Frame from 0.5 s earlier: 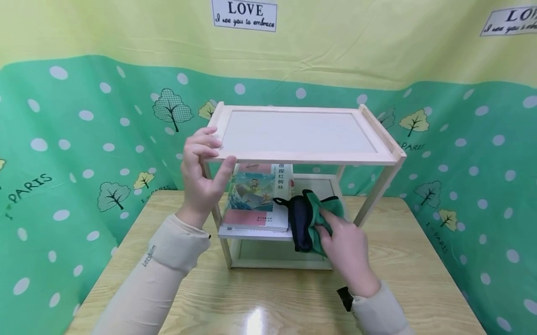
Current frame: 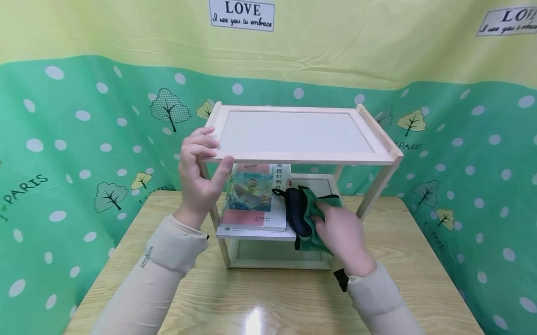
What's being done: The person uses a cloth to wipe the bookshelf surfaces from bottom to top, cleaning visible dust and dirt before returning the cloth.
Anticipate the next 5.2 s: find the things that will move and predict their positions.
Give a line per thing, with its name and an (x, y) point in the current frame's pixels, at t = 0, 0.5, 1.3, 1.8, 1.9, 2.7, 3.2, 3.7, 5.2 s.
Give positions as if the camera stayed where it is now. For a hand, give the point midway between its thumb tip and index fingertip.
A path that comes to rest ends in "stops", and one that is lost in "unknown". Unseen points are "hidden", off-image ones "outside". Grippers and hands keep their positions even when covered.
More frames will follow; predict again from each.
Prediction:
green cloth with black trim: (309, 212) (305, 205) (301, 194) (300, 185) (299, 185) (299, 183) (301, 182) (303, 178) (304, 190)
right hand: (313, 210) (314, 204) (309, 201) (306, 194) (306, 192) (305, 194) (308, 189) (310, 176) (309, 192)

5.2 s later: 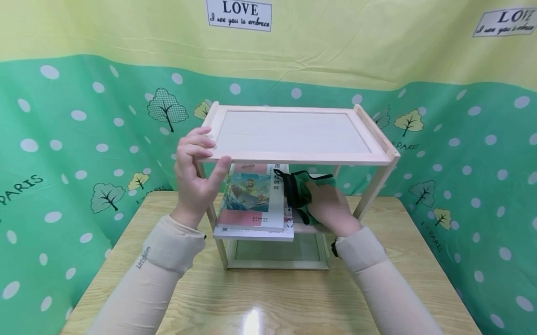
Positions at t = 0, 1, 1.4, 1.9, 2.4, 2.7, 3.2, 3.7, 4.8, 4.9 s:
green cloth with black trim: (302, 190) (303, 201) (303, 203) (305, 208) (308, 216) (309, 220) (312, 230) (326, 230) (389, 155) (387, 137)
right hand: (307, 192) (313, 211) (310, 210) (310, 214) (309, 221) (310, 224) (319, 238) (336, 239) (418, 172) (411, 148)

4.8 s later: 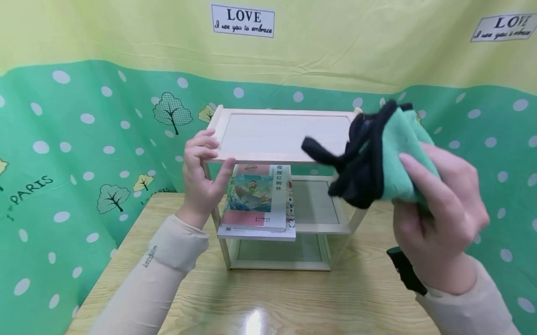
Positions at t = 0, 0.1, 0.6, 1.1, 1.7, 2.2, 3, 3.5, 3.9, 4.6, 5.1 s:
green cloth with black trim: (386, 156) (384, 140) (344, 128) (336, 135) (330, 135) (327, 132) (321, 123) (328, 134) (338, 144) (329, 144) (300, 144)
right hand: (413, 173) (407, 150) (358, 123) (351, 141) (340, 140) (330, 134) (323, 122) (328, 133) (344, 149) (328, 146) (303, 147)

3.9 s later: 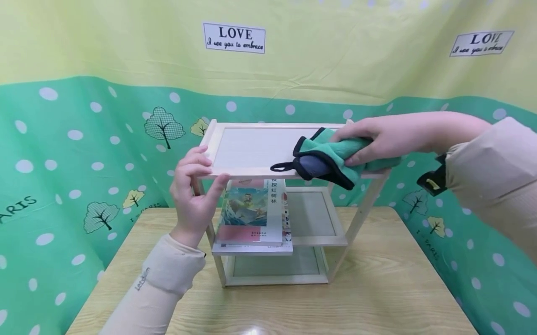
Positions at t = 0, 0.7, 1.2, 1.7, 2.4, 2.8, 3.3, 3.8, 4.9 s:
green cloth with black trim: (331, 155) (322, 156) (294, 156) (269, 156) (238, 155) (233, 156) (229, 152) stops
right hand: (336, 160) (321, 157) (297, 159) (272, 159) (240, 161) (234, 161) (235, 157) (228, 151) (229, 149)

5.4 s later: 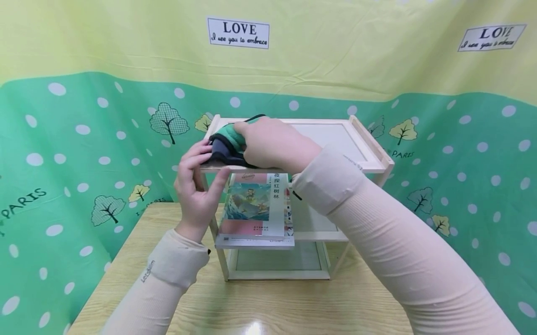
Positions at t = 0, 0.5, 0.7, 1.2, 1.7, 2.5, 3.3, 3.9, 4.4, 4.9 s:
green cloth with black trim: (233, 141) (235, 136) (234, 134) (238, 131) (240, 131) (250, 137) (260, 143) (259, 147) (250, 150) (238, 155)
right hand: (236, 145) (242, 138) (244, 136) (247, 130) (247, 130) (253, 134) (266, 145) (261, 151) (256, 155) (239, 153)

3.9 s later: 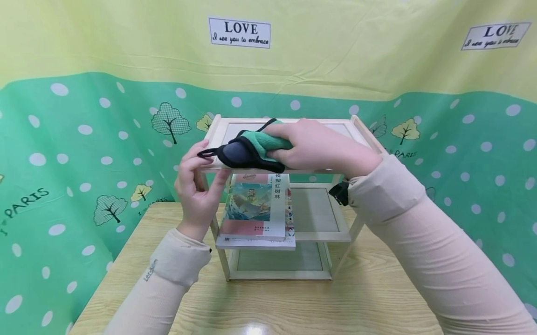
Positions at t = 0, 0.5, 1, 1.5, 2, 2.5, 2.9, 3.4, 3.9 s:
green cloth with black trim: (260, 147) (251, 150) (239, 155) (237, 160) (236, 161) (247, 161) (268, 159) (286, 157) (304, 156)
right hand: (263, 151) (257, 155) (241, 153) (237, 161) (243, 163) (254, 164) (274, 162) (291, 161) (310, 160)

